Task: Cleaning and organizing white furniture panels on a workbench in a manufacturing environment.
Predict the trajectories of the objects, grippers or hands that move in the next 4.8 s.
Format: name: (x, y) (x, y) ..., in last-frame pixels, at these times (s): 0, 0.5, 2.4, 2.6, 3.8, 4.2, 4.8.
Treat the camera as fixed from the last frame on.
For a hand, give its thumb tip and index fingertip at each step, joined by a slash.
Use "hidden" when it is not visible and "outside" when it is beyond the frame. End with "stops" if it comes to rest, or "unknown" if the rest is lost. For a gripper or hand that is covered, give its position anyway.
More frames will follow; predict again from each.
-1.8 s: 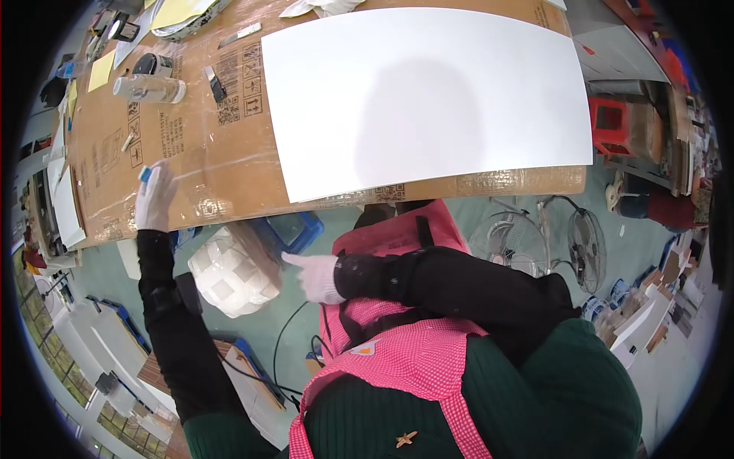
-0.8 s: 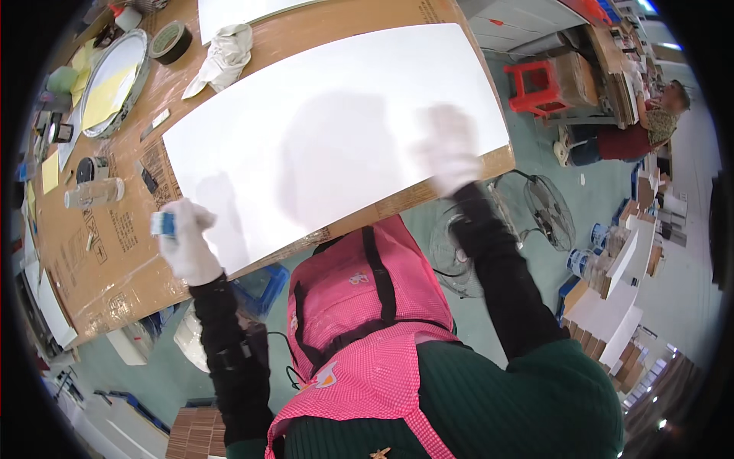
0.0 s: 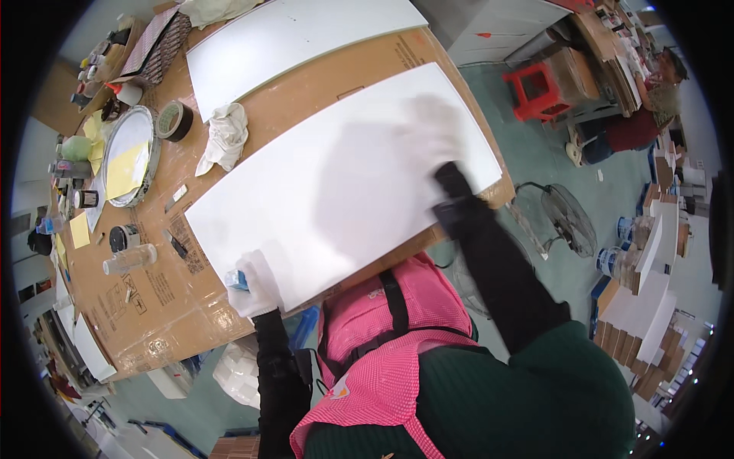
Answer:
white furniture panel with groove and holes: (347, 184) (352, 178) (299, 225) (299, 225) (327, 207) (369, 192) (345, 188)
small blue block: (235, 279) (244, 278) (207, 361) (219, 327) (240, 254) (240, 246) (223, 258)
left hand: (244, 264)/(244, 266) (251, 265)/(255, 265) (207, 345)/(216, 337) (219, 316)/(229, 299) (256, 243)/(253, 234) (245, 241)/(247, 233) (230, 245)/(229, 226)
right hand: (398, 132)/(406, 115) (270, 226)/(255, 203) (285, 209)/(283, 195) (314, 352)/(311, 349) (501, 134)/(514, 122) (310, 274)/(293, 249) (268, 243)/(254, 220)

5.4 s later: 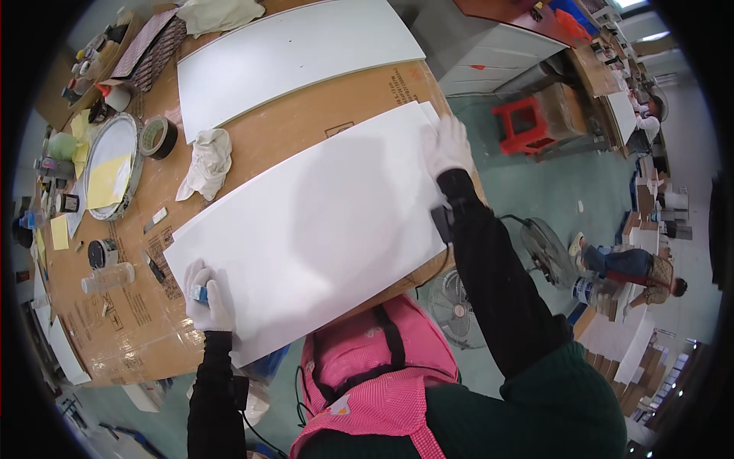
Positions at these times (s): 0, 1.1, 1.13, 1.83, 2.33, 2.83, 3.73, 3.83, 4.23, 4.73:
white furniture panel with groove and holes: (312, 227) (332, 234) (332, 234) (312, 249) (311, 246) (303, 247) stops
small blue block: (200, 294) (193, 285) (194, 286) (192, 276) (201, 265) (201, 268) stops
left hand: (213, 283)/(210, 271) (204, 274)/(206, 267) (203, 274)/(205, 266) (202, 266)/(202, 256) (208, 258)/(200, 252) (211, 260)/(201, 252) (214, 265)/(207, 257) stops
right hand: (431, 131)/(446, 119) (510, 244)/(523, 244) (513, 240)/(528, 236) (289, 383)/(285, 378) (327, 318)/(344, 322) (323, 321)/(339, 329) (331, 318)/(346, 332) (330, 319)/(344, 333) (330, 321)/(344, 334) (334, 321)/(338, 320)

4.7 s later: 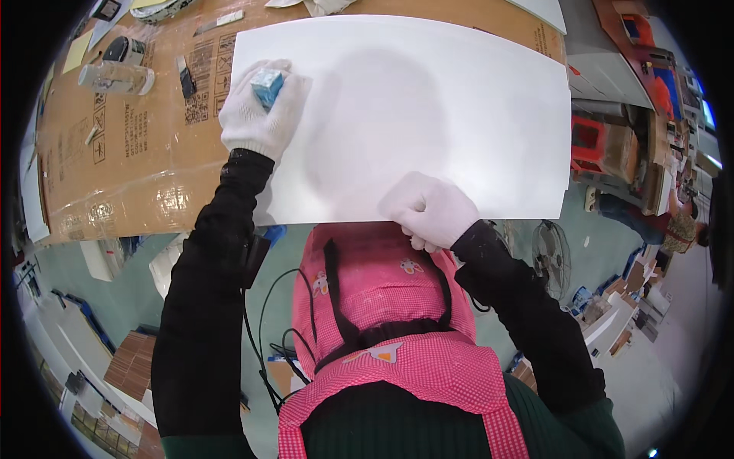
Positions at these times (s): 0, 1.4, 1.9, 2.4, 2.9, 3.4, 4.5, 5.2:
white furniture panel with groove and holes: (404, 118) (404, 118) (404, 118) (404, 118) (404, 118) (404, 118) (419, 122) (408, 110)
small blue block: (267, 87) (268, 85) (267, 84) (268, 84) (267, 86) (271, 84) (242, 97) (227, 281)
left hand: (295, 82)/(286, 75) (298, 80)/(281, 70) (298, 80)/(282, 69) (297, 79)/(281, 70) (298, 80)/(281, 70) (302, 80)/(284, 69) (271, 78)/(276, 74) (214, 265)/(233, 278)
right hand: (408, 215)/(408, 217) (402, 211)/(410, 227) (417, 196)/(421, 209) (404, 194)/(413, 207) (402, 194)/(410, 206) (426, 182)/(431, 190) (436, 70)/(477, 51) (266, 72)/(281, 43)

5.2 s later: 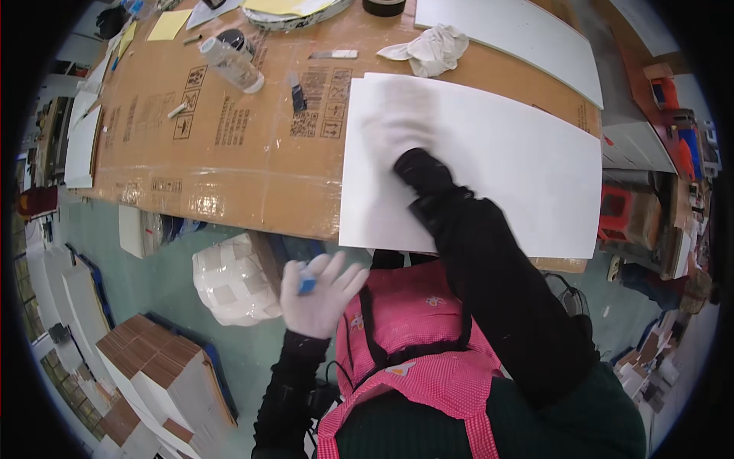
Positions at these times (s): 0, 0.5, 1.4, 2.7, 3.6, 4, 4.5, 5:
white furniture panel with groove and holes: (476, 170) (486, 168) (489, 179) (465, 170) (454, 194) (487, 100) (478, 115) (457, 201)
small blue block: (306, 281) (350, 278) (372, 212) (294, 131) (299, 78) (180, 43) (199, 102) (255, 209)
left hand: (296, 265)/(313, 280) (375, 275)/(386, 260) (396, 203)/(392, 198) (301, 125)/(315, 127) (320, 72)/(315, 89) (174, 28)/(200, 20) (180, 97)/(208, 84) (228, 219)/(251, 228)
right hand: (368, 114)/(384, 94) (357, 96)/(370, 75) (472, 191)/(475, 165) (576, 257)/(587, 258) (570, 242)/(558, 254) (651, 169)/(648, 159) (638, 169)/(625, 146) (609, 268)/(573, 238)

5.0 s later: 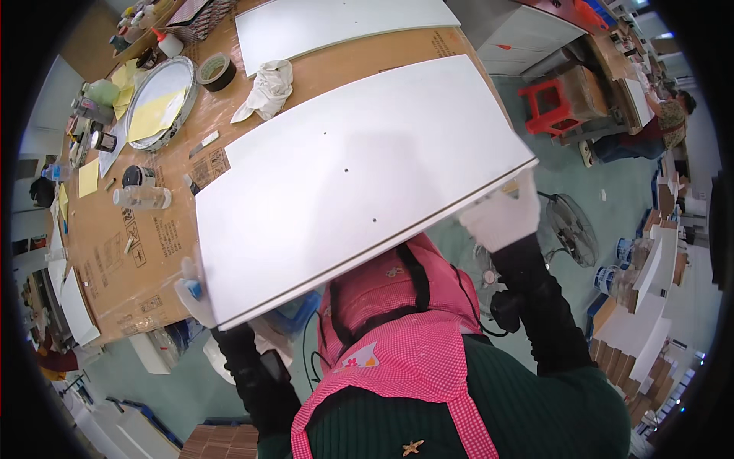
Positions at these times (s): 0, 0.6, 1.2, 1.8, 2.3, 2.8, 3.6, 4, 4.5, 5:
white furniture panel with groove and holes: (350, 195) (335, 205) (317, 189) (296, 208) (318, 203) (312, 202) (322, 201) (323, 203) (321, 204) (333, 200)
small blue block: (192, 288) (218, 288) (203, 305) (222, 268) (230, 261) (227, 261) (222, 262) (222, 263) (223, 262) (216, 262)
dark scraper blade: (195, 186) (195, 186) (195, 186) (249, 113) (251, 135) (253, 155) (244, 173) (240, 181) (328, 130) (416, 94)
left hand: (179, 303)/(195, 302) (230, 278)/(228, 265) (209, 283)/(205, 288) (229, 255)/(221, 245) (239, 247)/(229, 238) (234, 244)/(226, 236) (231, 246)/(228, 238) (232, 246)/(228, 239) (232, 246)/(227, 239) (225, 245)/(222, 237)
right hand: (530, 168)/(477, 162) (427, 218)/(413, 244) (191, 169)/(197, 166) (246, 122)/(248, 109) (234, 183)/(238, 174) (241, 176)/(242, 160) (244, 193)/(234, 167) (244, 194)/(236, 172) (253, 188)/(249, 166) (402, 97)/(409, 95)

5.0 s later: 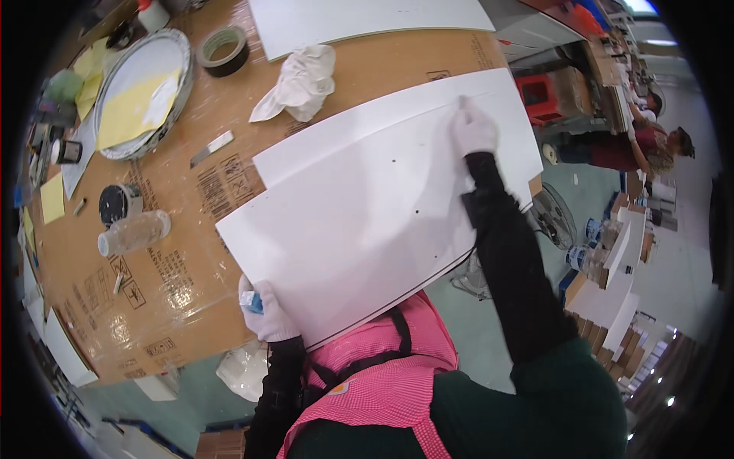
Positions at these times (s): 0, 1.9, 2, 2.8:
white furniture panel with groove and holes: (384, 220) (368, 204) stops
small blue block: (251, 302) (237, 305) stops
dark scraper blade: (462, 107) (494, 109) stops
left hand: (261, 282)/(250, 269) (243, 286)/(233, 283) stops
right hand: (449, 109)/(450, 105) (493, 112)/(493, 108) stops

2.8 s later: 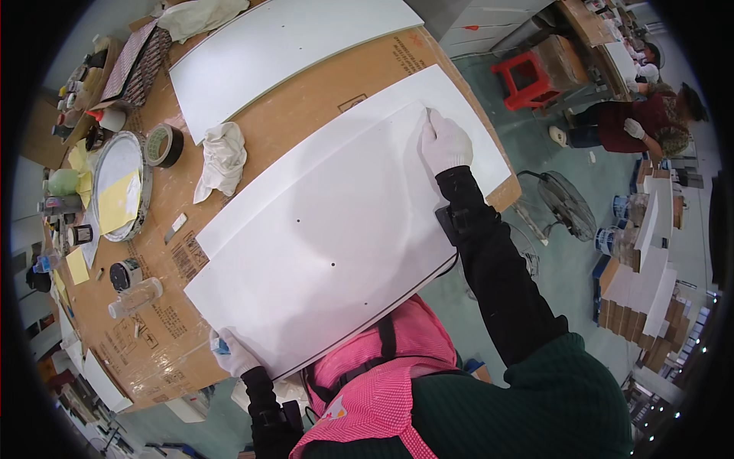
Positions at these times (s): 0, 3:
right hand: (429, 122)/(431, 118) (380, 259)/(374, 236)

